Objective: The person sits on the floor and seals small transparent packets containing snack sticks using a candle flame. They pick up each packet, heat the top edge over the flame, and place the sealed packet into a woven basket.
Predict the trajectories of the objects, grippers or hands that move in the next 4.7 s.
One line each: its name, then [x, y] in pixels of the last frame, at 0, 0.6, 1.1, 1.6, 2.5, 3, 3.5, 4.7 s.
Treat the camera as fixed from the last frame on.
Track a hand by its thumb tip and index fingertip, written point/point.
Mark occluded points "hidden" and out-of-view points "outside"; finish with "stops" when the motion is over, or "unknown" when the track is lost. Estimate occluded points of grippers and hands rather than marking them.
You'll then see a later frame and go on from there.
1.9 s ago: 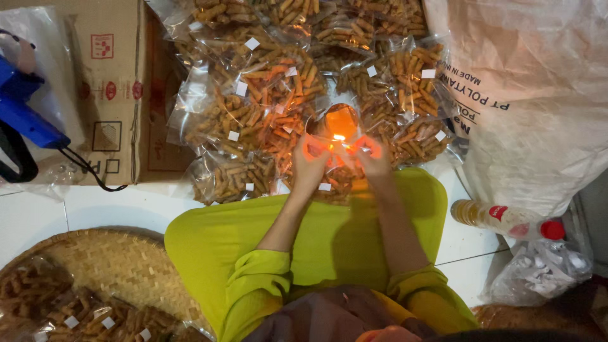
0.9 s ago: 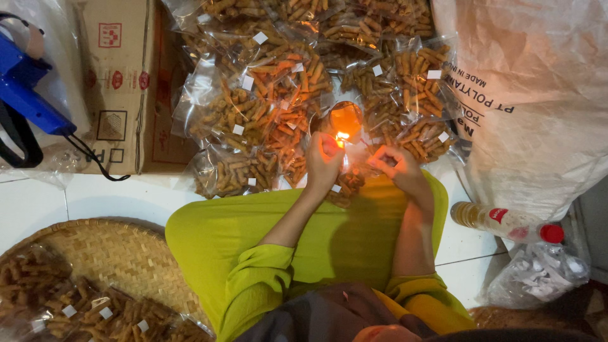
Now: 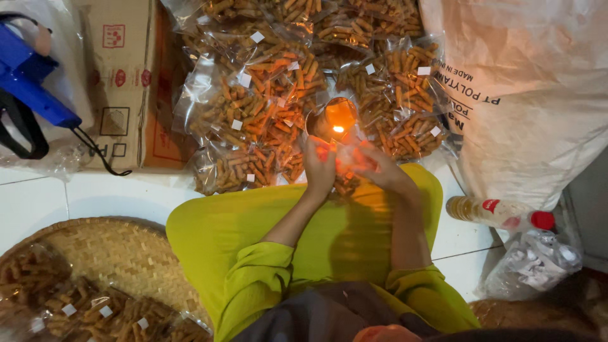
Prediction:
clear packet of snack sticks: [345, 175] [345, 182] [335, 173] [336, 167] [332, 160] [327, 159] [327, 158] [328, 163]
left hand: [331, 149]/[325, 149] [329, 152]/[325, 154] [319, 135]/[320, 134] [322, 144]/[320, 142] [317, 142]/[313, 146] [309, 142]/[305, 148] [305, 144]/[301, 149] [311, 147]/[309, 145]
right hand: [353, 170]/[352, 151] [345, 180]/[335, 150] [343, 152]/[344, 148] [343, 144]/[344, 140] [347, 144]/[349, 141] [346, 146]/[348, 145] [346, 148]/[347, 145] [354, 157]/[346, 148]

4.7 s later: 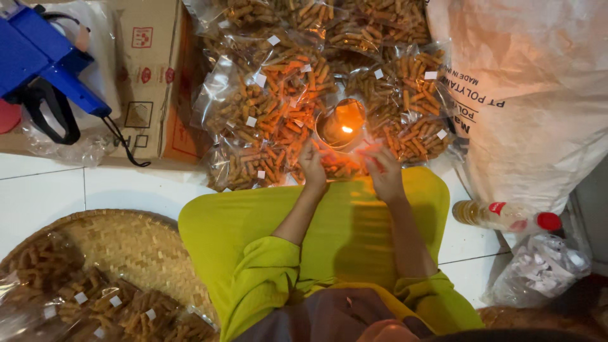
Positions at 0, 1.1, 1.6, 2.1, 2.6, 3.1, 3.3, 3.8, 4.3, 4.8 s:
clear packet of snack sticks: [342, 163] [348, 183] [293, 116] [239, 54] stops
clear packet of snack sticks: [47, 260] [47, 260] [47, 260] [47, 260] [25, 262] [18, 265] [20, 267] [320, 238] [336, 202] [333, 171]
left hand: [326, 150]/[324, 148] [334, 182]/[326, 160] [276, 125]/[268, 116] [219, 197]/[202, 183] [32, 269]/outside outside outside [242, 300]/[244, 289] [322, 192]/[320, 150] [337, 199]/[313, 149]
right hand: [367, 159]/[360, 150] [371, 168]/[373, 169] [360, 180]/[357, 163] [343, 178]/[337, 174] [319, 191]/[315, 189] [315, 189]/[311, 187] [310, 193]/[306, 190] [322, 220]/[308, 188] [337, 226]/[338, 215] [335, 202]/[336, 168]

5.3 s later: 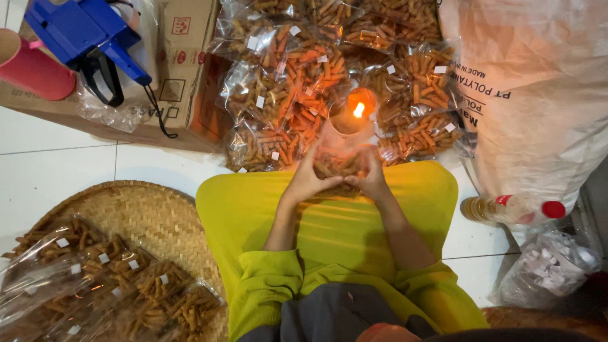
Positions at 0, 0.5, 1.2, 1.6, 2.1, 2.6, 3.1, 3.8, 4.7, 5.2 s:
clear packet of snack sticks: [340, 160] [343, 169] [337, 180] [337, 182] [335, 181] [338, 164] [347, 152] [352, 150] [355, 142] [359, 143]
left hand: [342, 179]/[323, 136] [342, 189]/[335, 137] [317, 153]/[327, 163] [310, 153]/[321, 168] [315, 167]/[317, 178] [335, 151]/[327, 157] [352, 134]/[351, 139] [347, 138]/[343, 140] [353, 133]/[346, 129] [356, 136]/[350, 134]
right hand: [344, 177]/[352, 149] [363, 162]/[366, 161] [362, 161]/[360, 172] [363, 159]/[367, 169] [364, 156]/[361, 157] [348, 146]/[358, 154] [368, 137]/[363, 142] [374, 143]/[370, 145] [379, 141]/[379, 146] [384, 147]/[386, 151]

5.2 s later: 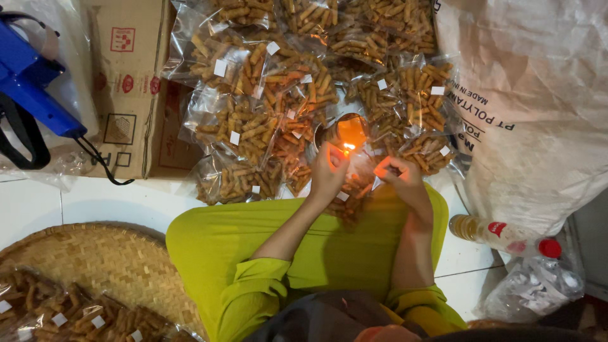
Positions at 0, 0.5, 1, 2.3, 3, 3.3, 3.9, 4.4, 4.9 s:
clear packet of snack sticks: [353, 190] [355, 196] [344, 197] [343, 184] [340, 181] [338, 182] [336, 181] [334, 183] [348, 191]
left hand: [346, 159]/[339, 157] [345, 161]/[340, 161] [347, 164]/[340, 162] [334, 154]/[330, 155] [325, 151]/[322, 154] [322, 149]/[317, 153] [312, 151]/[312, 155] [310, 156]/[308, 160] [323, 163]/[328, 158]
right hand: [378, 172]/[379, 175] [380, 177]/[379, 179] [360, 169]/[360, 162] [357, 156]/[360, 158] [356, 154]/[360, 158] [353, 156]/[359, 157] [357, 157]/[360, 154] [355, 156]/[358, 156] [376, 172]/[381, 152]

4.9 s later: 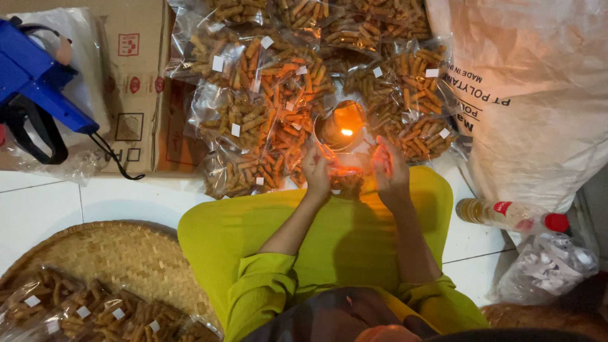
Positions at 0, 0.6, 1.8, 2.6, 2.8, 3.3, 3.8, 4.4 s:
clear packet of snack sticks: [346, 175] [349, 182] [224, 6] stops
clear packet of snack sticks: [86, 307] [86, 307] [86, 307] [27, 322] [18, 323] outside [309, 216] [325, 194]
left hand: [324, 155]/[329, 150] [330, 161]/[331, 159] [206, 229]/[192, 218] [25, 314]/outside outside outside [300, 242]/[284, 223] [326, 205]/[313, 172]
right hand: [375, 159]/[379, 140] [358, 178]/[355, 158] [328, 191]/[324, 181] [315, 207]/[311, 198] [314, 207]/[311, 198] [308, 212]/[300, 190] [312, 225]/[306, 189] [324, 213]/[326, 187]

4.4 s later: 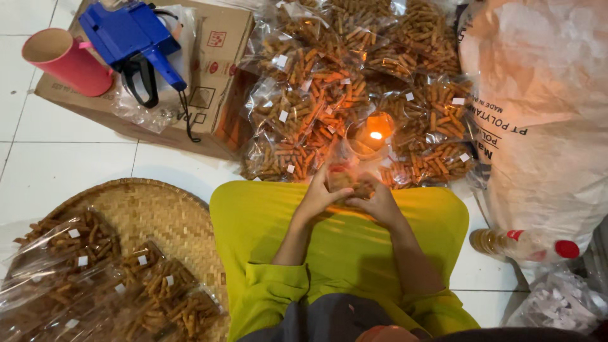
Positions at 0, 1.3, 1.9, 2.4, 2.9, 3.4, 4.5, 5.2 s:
clear packet of snack sticks: [351, 183] [356, 195] [354, 195] [364, 189] [368, 179] [370, 177] [379, 187] [371, 182]
left hand: [351, 191]/[345, 162] [337, 168]/[345, 180] [349, 176]/[337, 178] [368, 161]/[366, 165] [361, 156]/[359, 152] [367, 149]/[362, 146] [373, 159]/[367, 156] [368, 162]/[365, 161]
right hand: [348, 202]/[353, 182] [385, 167]/[379, 170] [364, 179]/[365, 178] [379, 161]/[378, 163] [384, 161]/[382, 163] [387, 160]/[383, 163] [400, 177]/[401, 180] [383, 164]/[385, 163]

